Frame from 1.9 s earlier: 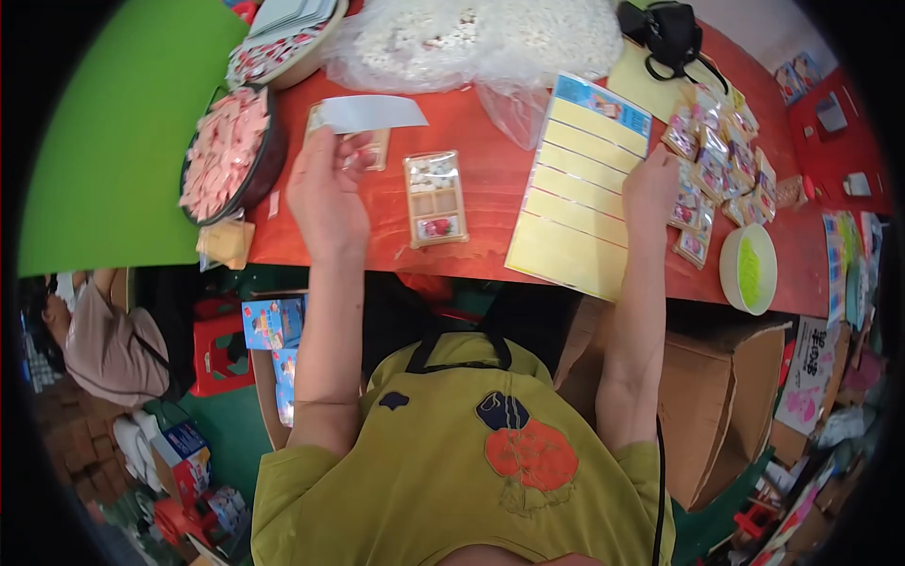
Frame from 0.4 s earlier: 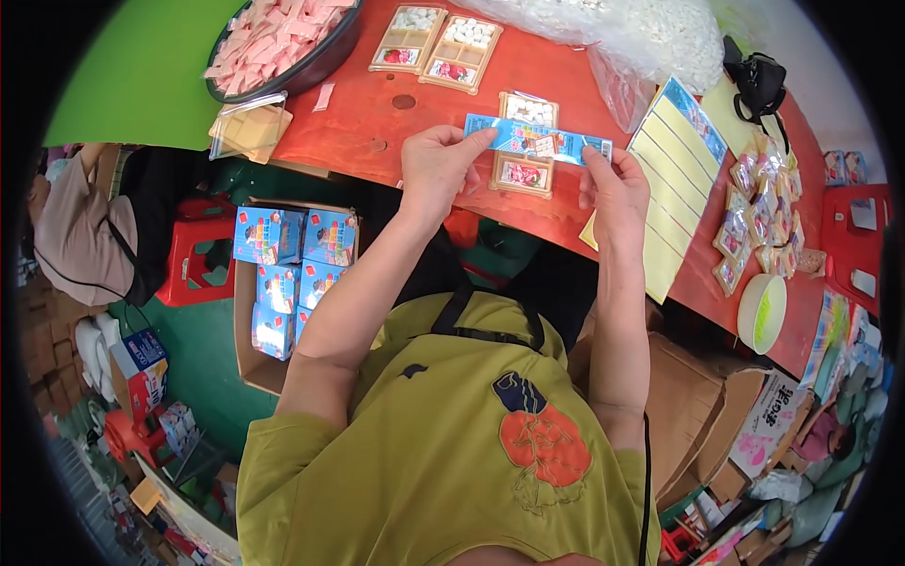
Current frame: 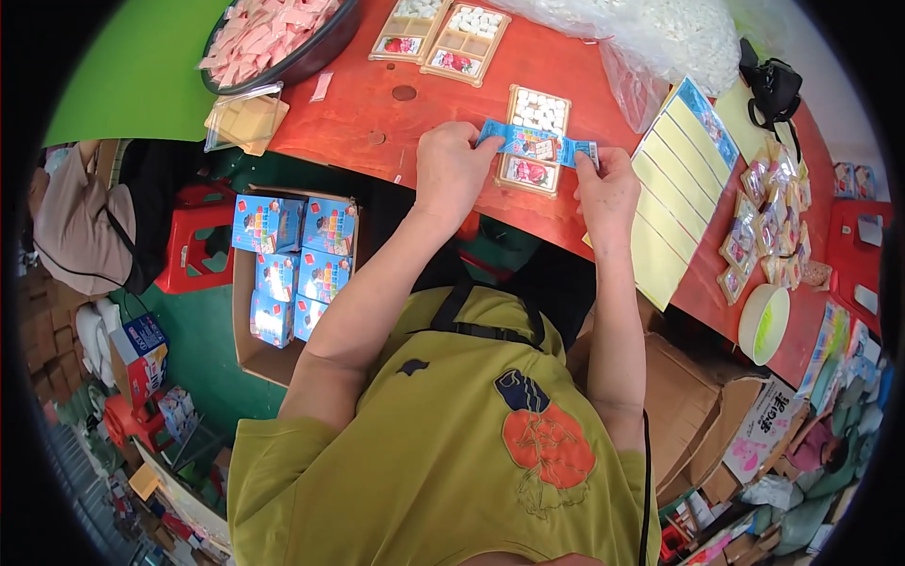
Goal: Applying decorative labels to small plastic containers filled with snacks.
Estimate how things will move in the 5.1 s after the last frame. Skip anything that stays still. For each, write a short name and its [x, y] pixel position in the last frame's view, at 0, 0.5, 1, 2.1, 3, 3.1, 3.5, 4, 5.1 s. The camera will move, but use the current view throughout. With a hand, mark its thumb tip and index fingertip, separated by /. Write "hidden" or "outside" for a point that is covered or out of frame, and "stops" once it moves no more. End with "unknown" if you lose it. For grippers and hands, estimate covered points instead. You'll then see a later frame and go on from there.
tan plastic snack tray with white candies: [534, 139] [501, 199] [506, 209] [553, 213] [490, 306] [506, 336] [532, 377] [550, 362] [693, 182]
blue printed label strip: [536, 144] [497, 206] [504, 216] [561, 222] [568, 306] [576, 324] [537, 345] [543, 341] [683, 196]
left hand: [496, 140]/[478, 149] [460, 203]/[458, 214] [472, 220]/[465, 204] [531, 217]/[539, 235] [480, 292]/[490, 277] [482, 311]/[498, 297] [520, 331]/[538, 321] [509, 339]/[524, 338] [647, 229]/[646, 195]
right hand: [581, 153]/[588, 159] [551, 203]/[561, 203] [561, 219]/[575, 205] [574, 238]/[627, 191] [597, 314]/[594, 307] [603, 323]/[602, 316] [552, 342]/[545, 334] [544, 320]/[541, 280] [710, 201]/[724, 181]

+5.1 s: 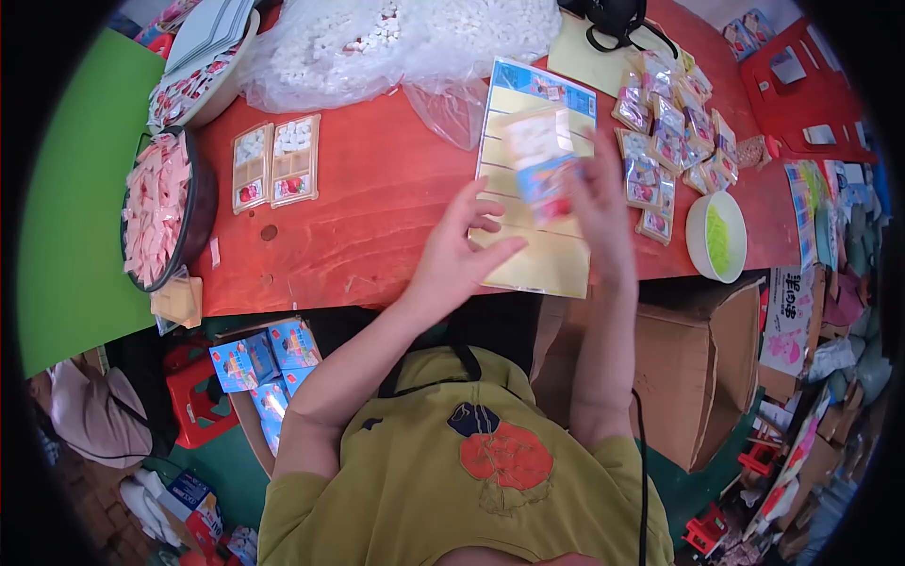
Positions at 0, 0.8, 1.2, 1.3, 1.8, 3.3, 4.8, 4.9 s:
label sheet with yellow backing: [537, 181] [530, 196] [478, 222] [483, 223] [488, 235] [467, 231] [581, 150] [578, 148]
blue printed label strip: [544, 88] [522, 93] [492, 119] [495, 121] [515, 133] [515, 132] [258, 200] [249, 216]
left hand: [514, 242]/[503, 207] [489, 112]/[475, 97] [432, 136]/[420, 127] [435, 136]/[423, 129] [552, 173]/[554, 163] [538, 173]/[542, 167] [222, 219]/[240, 213] [214, 236]/[231, 228]
right hand: [577, 170]/[586, 138] [587, 138]/[592, 121] [554, 147]/[550, 135] [559, 154]/[555, 146] [569, 173]/[563, 165] [551, 177]/[550, 173] [639, 83]/[654, 72] [628, 79]/[645, 65]

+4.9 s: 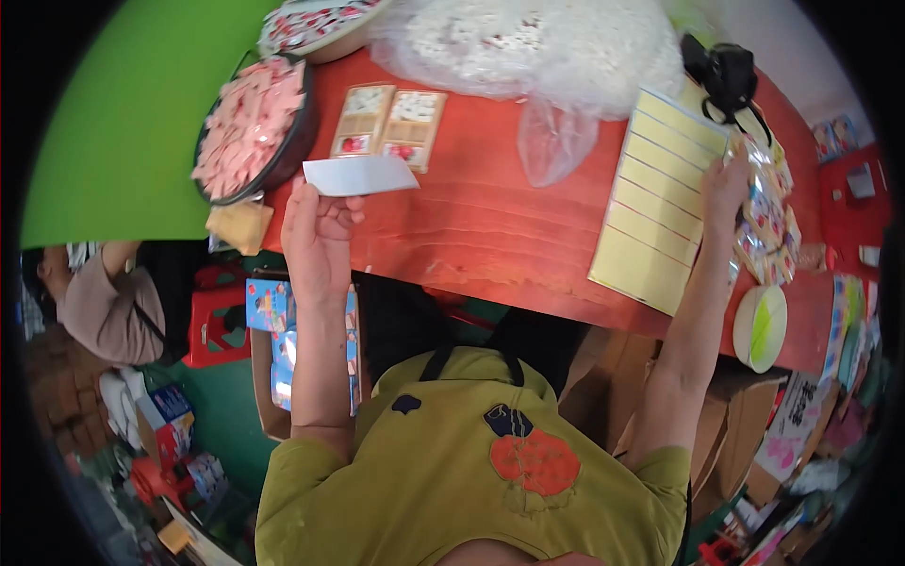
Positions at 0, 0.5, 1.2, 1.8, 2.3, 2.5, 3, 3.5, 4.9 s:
blue printed label strip: [361, 175] [316, 250] [348, 281] [349, 285] [459, 217] [465, 214] [470, 218] [451, 270] [510, 282]
tan plastic snack tray with white candies: [412, 129] [398, 143] [447, 217] [415, 251] [415, 251] [415, 251] [415, 251] [414, 304] [438, 322]
left hand: [307, 183]/[328, 181] [268, 271]/[281, 267] [277, 291]/[283, 278] [354, 309]/[329, 294] [398, 232]/[405, 243] [412, 214]/[413, 230] [434, 221]/[425, 231] [421, 286]/[420, 289] [474, 293]/[482, 290]
right hand: [720, 150]/[737, 142] [390, 108]/[392, 91] [450, 187]/[446, 171] [369, 278]/[370, 275] [525, 206]/[529, 198] [524, 212]/[529, 210] [516, 222]/[522, 225] [501, 261]/[513, 260] [538, 250]/[536, 244]

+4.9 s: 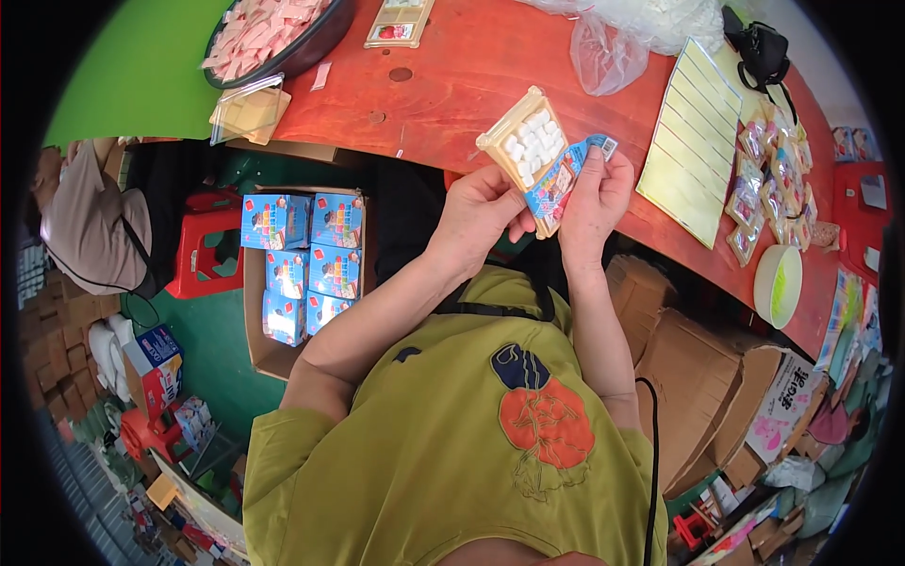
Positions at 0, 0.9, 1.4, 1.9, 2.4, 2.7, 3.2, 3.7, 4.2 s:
label sheet with yellow backing: [692, 141] [692, 141] [692, 141] [692, 141] [692, 141] [692, 141] [692, 141] [692, 141] [676, 183]
blue printed label strip: [563, 180] [545, 274] [576, 256] [771, 170] hidden hidden hidden hidden hidden
tan plastic snack tray with white candies: [534, 158] [578, 262] [669, 259] [786, 168] hidden hidden hidden hidden hidden
tan plastic snack tray with white candies: [400, 20] [400, 20] [400, 20] [400, 20] [400, 20] [403, 15] [486, 100] [507, 118] [507, 118]
left hand: [525, 184]/[532, 185] [521, 281]/[542, 253] [533, 259]/[558, 253] [568, 201]/[579, 168] [446, 93]/[446, 78] [419, 36]/[397, 19] [514, 148]/[495, 105] [628, 147]/[613, 113] [645, 201]/[645, 151]
right hand: [595, 152]/[591, 147] [560, 268]/[559, 252] [592, 210]/[583, 196] [780, 180]/[790, 181] [710, 107]/[715, 95] [461, 34]/[459, 19] [500, 74]/[498, 55] [611, 179]/[660, 158] [660, 277]/[674, 239]

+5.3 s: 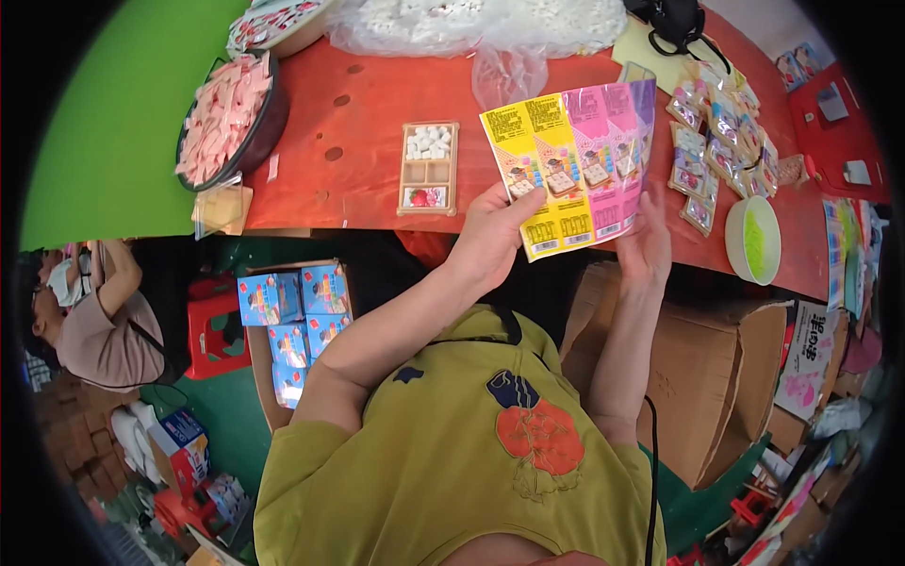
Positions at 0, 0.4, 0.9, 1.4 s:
label sheet with yellow backing: [574, 167] [576, 147] [573, 126] [581, 138]
left hand: [536, 186]/[549, 179] [513, 153]/[534, 165] [508, 207]/[507, 175] [513, 194]/[515, 169]
right hand: [647, 194]/[647, 177] [653, 183]/[670, 164] [639, 181]/[653, 165] [550, 198]/[550, 183]

